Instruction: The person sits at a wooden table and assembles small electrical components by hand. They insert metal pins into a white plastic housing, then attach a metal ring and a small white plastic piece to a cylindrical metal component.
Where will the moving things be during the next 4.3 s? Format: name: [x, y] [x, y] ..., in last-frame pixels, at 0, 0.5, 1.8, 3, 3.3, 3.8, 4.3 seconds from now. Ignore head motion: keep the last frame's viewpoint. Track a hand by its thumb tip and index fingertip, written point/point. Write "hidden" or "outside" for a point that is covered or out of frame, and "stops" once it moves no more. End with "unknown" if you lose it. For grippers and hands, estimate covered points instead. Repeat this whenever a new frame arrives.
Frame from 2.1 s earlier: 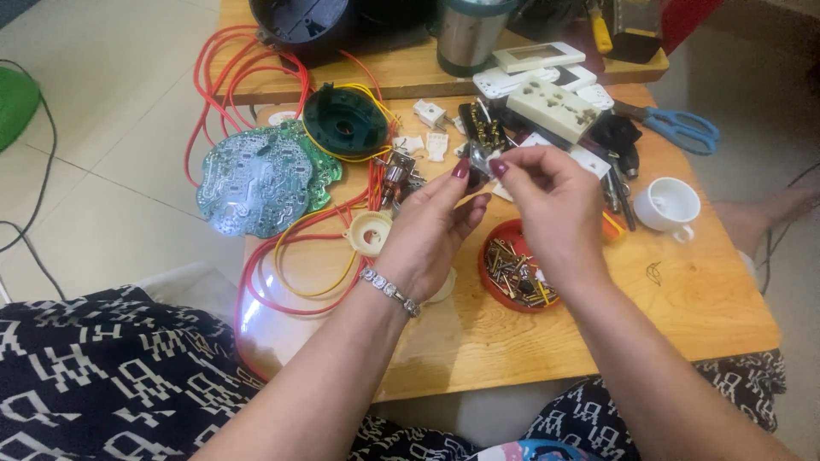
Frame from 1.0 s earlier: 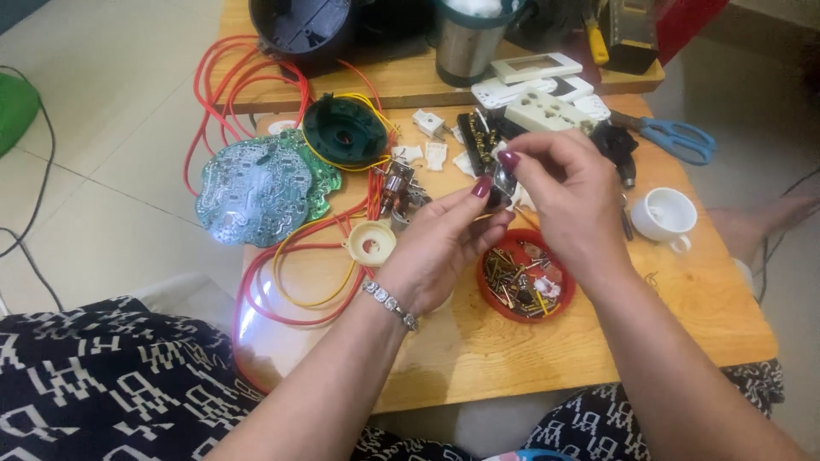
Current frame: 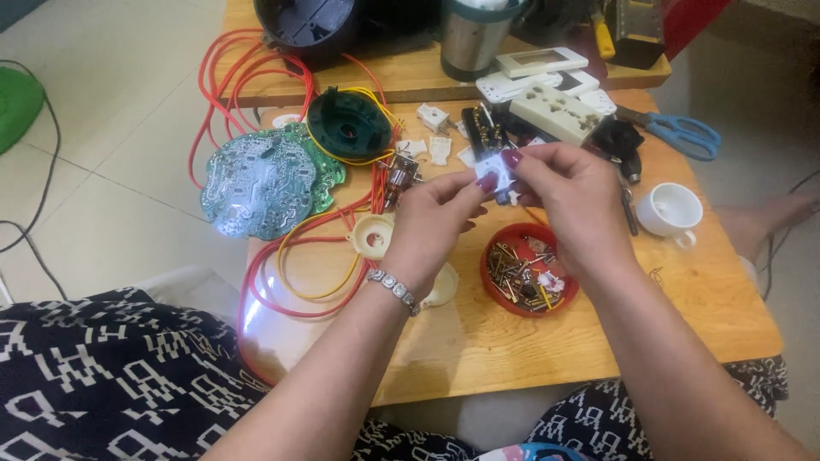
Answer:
small black and metal rotary switch: [495, 175] [480, 173] [491, 177] [488, 170] [476, 178] [483, 192] [493, 185]
small white wad: [506, 156] [496, 159] [503, 155] [501, 158] [494, 166] [483, 178] [508, 170]
left hand: [488, 188]/[487, 181] [471, 182]/[473, 177] [482, 180]/[484, 181] [480, 191]/[478, 174] [475, 197]/[474, 185] [473, 200]/[480, 189] [476, 191]/[484, 185]
right hand: [516, 161]/[509, 156] [504, 167]/[498, 161] [509, 162]/[503, 152] [504, 161]/[509, 149] [495, 173]/[485, 164] [493, 181]/[486, 166] [518, 168]/[522, 144]

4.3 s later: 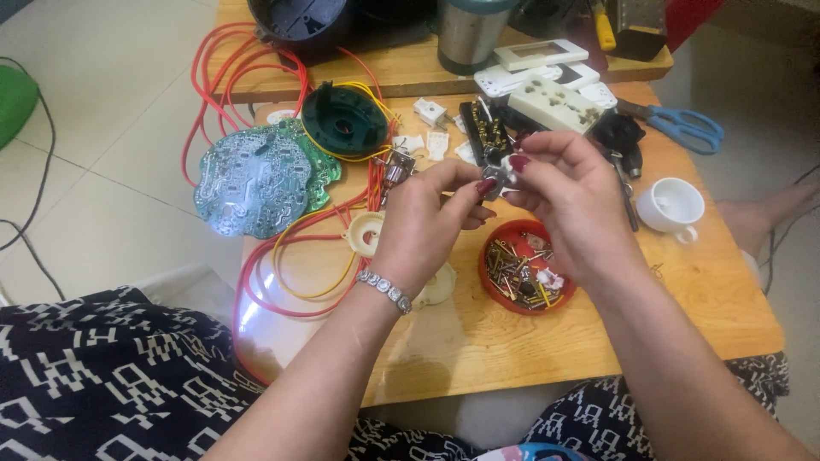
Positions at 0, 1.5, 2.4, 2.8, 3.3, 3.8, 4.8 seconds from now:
small white wad: [509, 165] [495, 187] stops
left hand: [476, 187]/[484, 180] [479, 198]/[467, 190] [482, 194]/[466, 168] [477, 193]/[475, 161] [471, 184]/[469, 157] [475, 183]/[472, 154] [480, 189]/[476, 162]
right hand: [519, 163]/[523, 139] [501, 181]/[497, 166] [508, 183]/[500, 169] [508, 181]/[502, 166] [502, 182]/[498, 166] stops

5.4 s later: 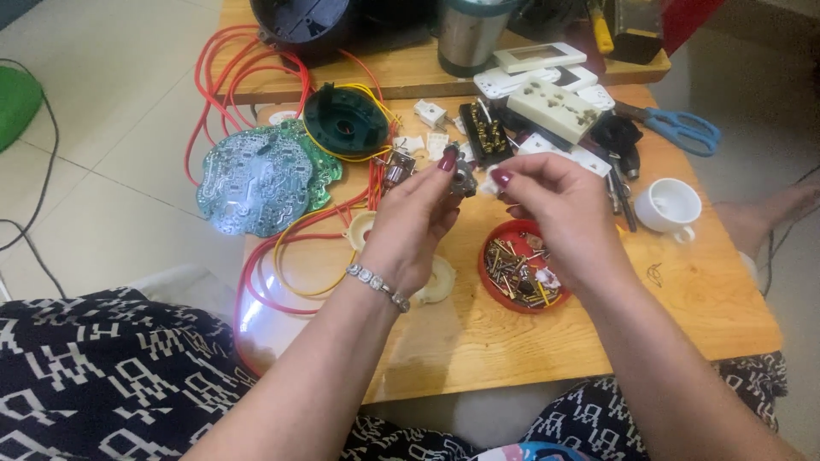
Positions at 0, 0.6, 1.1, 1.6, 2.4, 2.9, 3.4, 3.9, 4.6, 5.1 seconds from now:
small black and metal rotary switch: [461, 181] [450, 173] [459, 173] [459, 171] [459, 167] [456, 166] [464, 182] [474, 180] [487, 165] [476, 172]
small white wad: [491, 183] [470, 189] [481, 180] [478, 178] [478, 165] [475, 169] [487, 168] [495, 169] [502, 152] [490, 172]
left hand: [453, 167]/[454, 162] [433, 162]/[444, 166] [442, 162]/[452, 159] [442, 165]/[448, 159] [444, 161]/[443, 155] [440, 156]/[441, 153] [441, 166]/[437, 145] [454, 174]/[456, 162] [486, 195]/[483, 179] [471, 197]/[473, 182]
right hand: [501, 178]/[497, 165] [478, 194]/[475, 179] [490, 180]/[487, 167] [492, 178]/[485, 168] [491, 177]/[487, 164] [486, 180]/[480, 168] [499, 182]/[492, 169] [508, 183]/[494, 164] [519, 167]/[510, 154] [504, 183]/[500, 168]

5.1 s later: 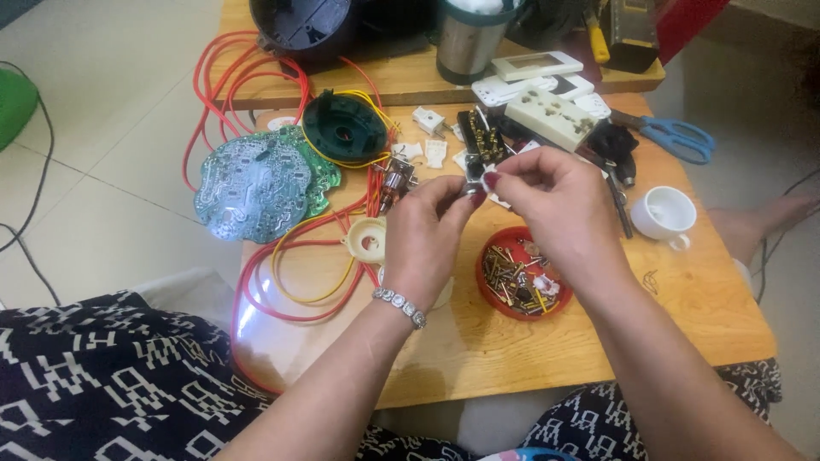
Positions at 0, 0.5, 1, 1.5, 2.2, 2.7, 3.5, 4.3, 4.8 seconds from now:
small black and metal rotary switch: [474, 177] [480, 179] [471, 171] [468, 172] [482, 198] [473, 171] [475, 167] [456, 160] [456, 162]
small white wad: [488, 177] [493, 168] [489, 174] [480, 181] [474, 178] [490, 162] hidden [470, 177] hidden
left hand: [469, 201]/[471, 187] [478, 203]/[478, 191] [470, 193]/[468, 183] [472, 199]/[465, 172] [482, 213]/[482, 186] [475, 192]/[474, 176] [472, 186]/[478, 167] [463, 162]/[451, 131] [463, 166]/[460, 134]
right hand: [502, 187]/[498, 173] [505, 182]/[499, 171] [502, 187]/[498, 175] [492, 192]/[488, 184] [491, 180]/[485, 171] [506, 173]/[502, 162] [497, 166]/[491, 158] [480, 192]/[477, 175] [489, 184]/[475, 171]

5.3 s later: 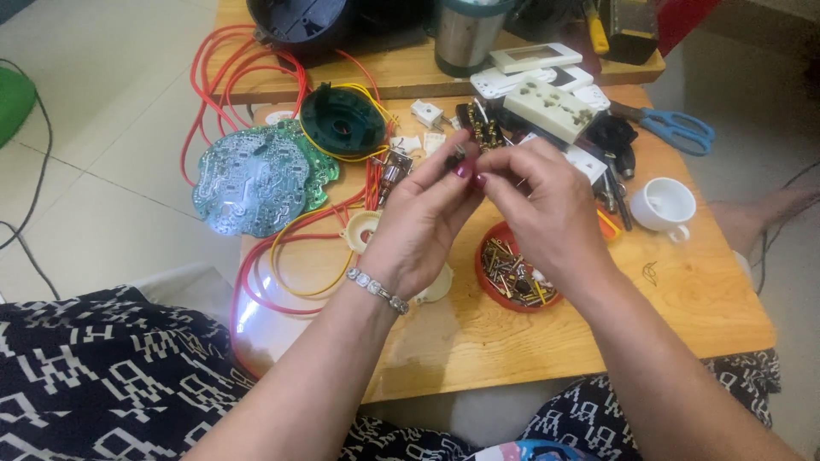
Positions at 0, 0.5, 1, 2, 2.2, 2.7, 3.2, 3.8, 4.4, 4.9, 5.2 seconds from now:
small black and metal rotary switch: [457, 158] [466, 160] [471, 159] [453, 175] [457, 169] [456, 166] [469, 175] [464, 190] [475, 194] [463, 186] [451, 188]
small white wad: hidden hidden hidden [449, 168] [487, 148] [478, 158] [479, 153] hidden hidden [490, 173] [471, 179]
left hand: [465, 165]/[463, 129] [439, 142]/[450, 117] [447, 148]/[464, 127] [440, 151]/[461, 144] [422, 149]/[449, 146] [426, 141]/[451, 145] [437, 138]/[460, 157] [445, 140]/[472, 180] [478, 176]/[468, 171] [446, 162]/[466, 159] [429, 157]/[463, 173]
right hand: [488, 175]/[474, 167] [472, 186]/[461, 174] [483, 181]/[476, 165] [464, 178]/[460, 166] [504, 154]/[499, 145] [488, 168]/[487, 158] [498, 165]/[486, 151] [481, 179]/[475, 171] [491, 194]/[477, 189] [506, 166]/[498, 166] [487, 180]/[478, 159]

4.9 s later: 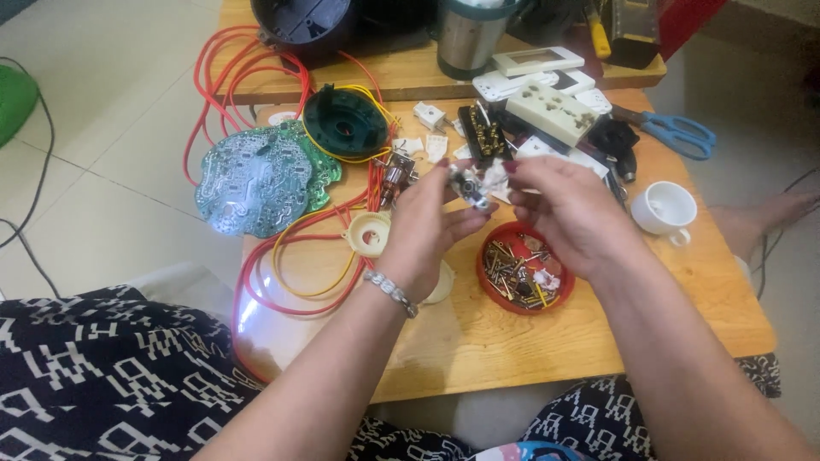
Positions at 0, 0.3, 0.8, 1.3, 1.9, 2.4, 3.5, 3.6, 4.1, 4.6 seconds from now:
small black and metal rotary switch: [468, 187] [455, 189] [466, 194] [462, 194] [445, 206] [432, 190] [446, 193] [443, 192] [439, 188] [450, 194]
small white wad: [495, 174] [476, 180] [475, 176] [476, 178] [435, 189] [443, 187] [454, 182] [453, 181] [454, 181] [460, 180]
left hand: [452, 163]/[471, 160] [434, 158]/[467, 175] [449, 161]/[475, 188] [447, 172]/[454, 190] [448, 190]/[447, 197] [418, 171]/[429, 181] [434, 174]/[440, 186] [429, 173]/[436, 186] [423, 170]/[435, 181] [437, 177]/[442, 188]
right hand: [512, 168]/[503, 168] [492, 182]/[483, 160] [489, 182]/[480, 168] [496, 177]/[478, 161] [454, 196]/[450, 188] [457, 202]/[450, 195] [461, 187]/[464, 179] [461, 191]/[460, 172] [471, 193]/[460, 181] [480, 186]/[466, 178]

